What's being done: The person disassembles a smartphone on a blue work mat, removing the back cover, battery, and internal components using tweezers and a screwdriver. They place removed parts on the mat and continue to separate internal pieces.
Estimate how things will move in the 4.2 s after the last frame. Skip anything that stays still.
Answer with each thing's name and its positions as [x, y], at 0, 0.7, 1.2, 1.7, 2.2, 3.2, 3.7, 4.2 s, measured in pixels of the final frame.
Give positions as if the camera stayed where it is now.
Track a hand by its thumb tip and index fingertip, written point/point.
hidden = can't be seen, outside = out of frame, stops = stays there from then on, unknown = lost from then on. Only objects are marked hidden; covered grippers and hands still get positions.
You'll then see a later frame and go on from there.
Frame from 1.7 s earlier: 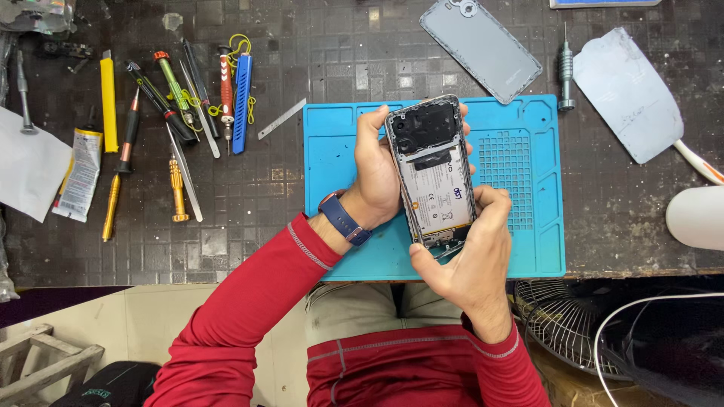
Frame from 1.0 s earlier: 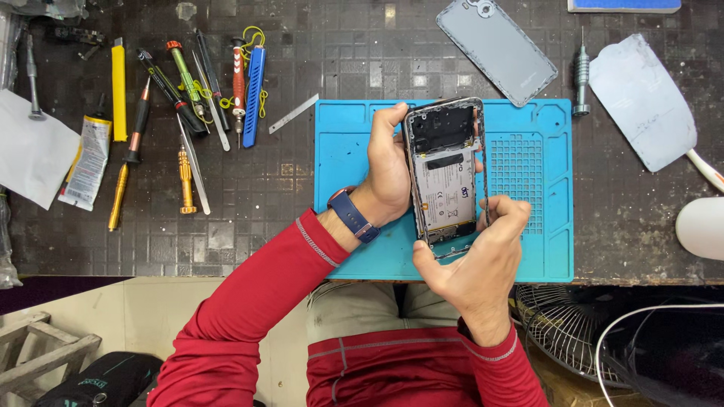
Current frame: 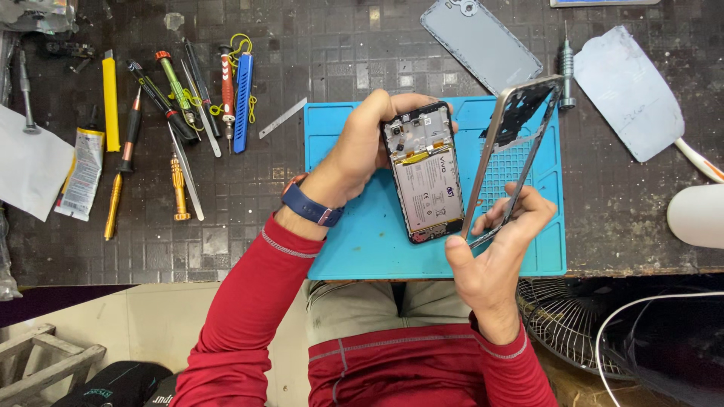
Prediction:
smartphone body: [424, 172] [424, 208] [437, 210] [433, 211] [436, 206] [432, 214] [431, 210] [421, 214]
phone midframe with silver rim: [511, 161] [536, 51] [482, 30] [475, 28] [471, 33] stops
white phone battery with yellow edges: [430, 189] [435, 216] [448, 213] [446, 213] [447, 211] [443, 225] [440, 213] [429, 215]
left hand: [396, 92]/[453, 107] [405, 145]/[432, 153] [412, 153]/[440, 159] [409, 160]/[433, 156] [398, 149]/[425, 147] [401, 154]/[423, 152] [405, 162]/[429, 149] [412, 170]/[431, 151]
right hand: [450, 236]/[511, 191] [522, 128]/[576, 72] [494, 91]/[534, 29] [496, 88]/[538, 33] [435, 175]/[428, 161] [407, 207]/[408, 196] [428, 159]/[430, 154] [497, 80]/[504, 75]

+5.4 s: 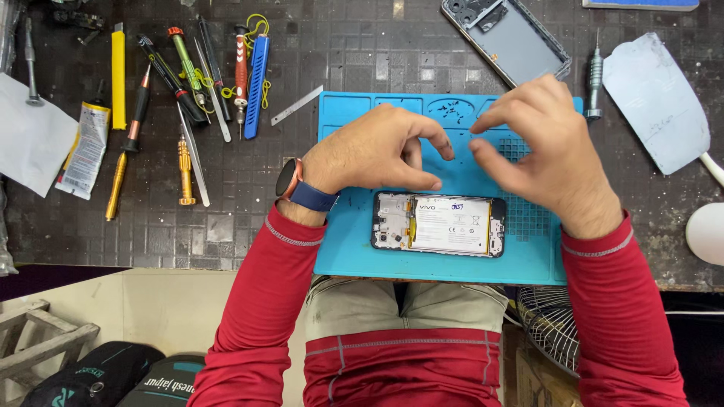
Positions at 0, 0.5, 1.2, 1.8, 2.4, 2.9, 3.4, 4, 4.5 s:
small camera module: hidden hidden hidden hidden hidden [516, 99] [502, 105] stops
left hand: [432, 187]/[442, 163] [428, 169]/[424, 159] [417, 161]/[419, 146] [417, 163]/[416, 147] [417, 161]/[419, 144] [427, 152]/[422, 150] stops
right hand: [478, 143]/[484, 131] [428, 210]/[427, 199] [401, 221]/[391, 224] [394, 224]/[379, 224] [385, 226]/[375, 218] [523, 94]/[527, 95] [508, 98]/[513, 91] [387, 238]/[386, 226] [384, 244]/[391, 230]

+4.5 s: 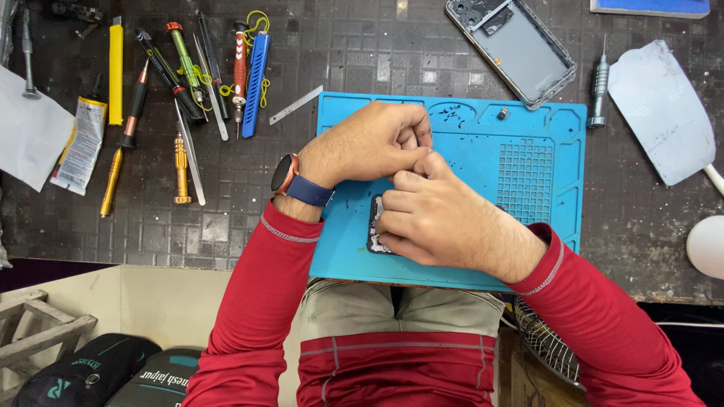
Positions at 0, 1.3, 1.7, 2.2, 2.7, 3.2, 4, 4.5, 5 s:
small silver-backed camera module: hidden hidden [477, 123] [512, 110] [518, 118] stops
right hand: [382, 242]/[389, 228] [393, 239]/[398, 233] [488, 118]/[497, 117] [522, 100]/[535, 102] [407, 239]/[406, 222] [398, 250]/[392, 241] [396, 245]/[399, 237] [417, 191]/[420, 178] [542, 78]/[543, 74]

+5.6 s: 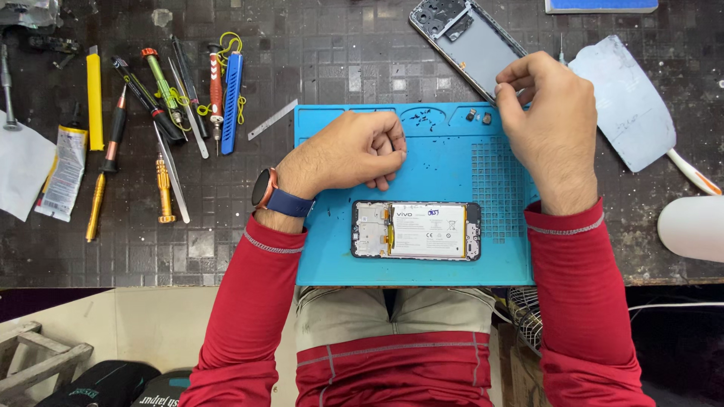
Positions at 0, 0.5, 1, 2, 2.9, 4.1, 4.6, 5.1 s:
smartphone body: [416, 231] [416, 231] [416, 231] [416, 231] [416, 231] [429, 131] [423, 146] [419, 149]
white phone battery with yellow edges: [428, 231] [428, 231] [428, 231] [428, 231] [428, 231] [425, 169] [414, 178] [412, 182]
left hand: [399, 157]/[398, 154] [399, 156]/[398, 153] [394, 157]/[397, 154] [398, 160]/[395, 154] [399, 160]/[395, 155] [393, 137]/[424, 160] [382, 113]/[421, 144] [381, 122]/[431, 138]
right hand: [504, 83]/[506, 78] [503, 87]/[503, 85] [400, 240]/[386, 234] [386, 251]/[379, 246] [389, 254]/[384, 247] [427, 138]/[439, 136] [417, 143]/[426, 144] [420, 145]/[426, 148]

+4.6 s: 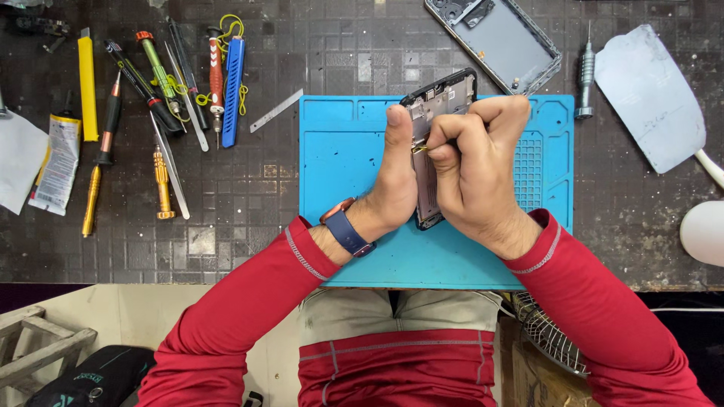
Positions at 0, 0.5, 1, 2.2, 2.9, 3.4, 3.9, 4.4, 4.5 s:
smartphone body: [436, 141] [429, 145] [430, 151] [422, 144] [424, 142] [438, 158] [446, 163] stops
white phone battery with yellow edges: [428, 183] [425, 187] [450, 185] [584, 114] [592, 61] [586, 48] [549, 32] [526, 33] [524, 33]
left hand: [392, 105]/[433, 139] [391, 115]/[445, 132] [381, 98]/[444, 98] [362, 79]/[461, 103] [362, 74]/[460, 99] [385, 80]/[479, 113] [408, 84]/[492, 113] stops
right hand: [429, 138]/[440, 140] [433, 140]/[439, 143] [461, 131]/[468, 137] [633, 57]/[601, 27] [628, 58]/[621, 18] [628, 43]/[647, 4] [597, 26]/outside [564, 34]/outside [562, 40]/outside

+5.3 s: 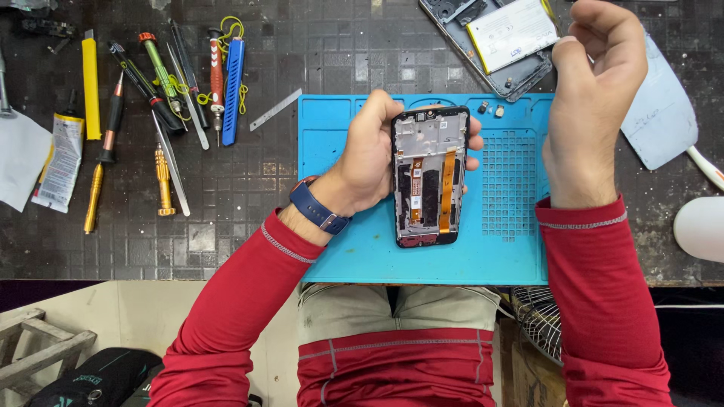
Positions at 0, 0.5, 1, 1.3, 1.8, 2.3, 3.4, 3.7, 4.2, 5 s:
smartphone body: [430, 176] [422, 189] [419, 193] [420, 199] [415, 207] [412, 209] [432, 206] [420, 219] [419, 217] [414, 222]
left hand: [400, 100]/[474, 122] [397, 102]/[452, 110] [398, 108]/[431, 116] [401, 113]/[434, 123] [400, 147]/[417, 134] [395, 150]/[413, 134] [407, 170]/[403, 154] [394, 194]/[394, 171] [399, 192]/[400, 180] [251, 46]/[236, 33]
right hand: [567, 45]/[577, 15] [518, 72]/[515, 73] [448, 146]/[464, 138] [442, 149]/[461, 143] [475, 103]/[493, 117] [630, 50]/[611, 67] [614, 70]/[605, 70] [599, 75]/[595, 74] [607, 75]/[607, 69] [606, 70]/[599, 70]

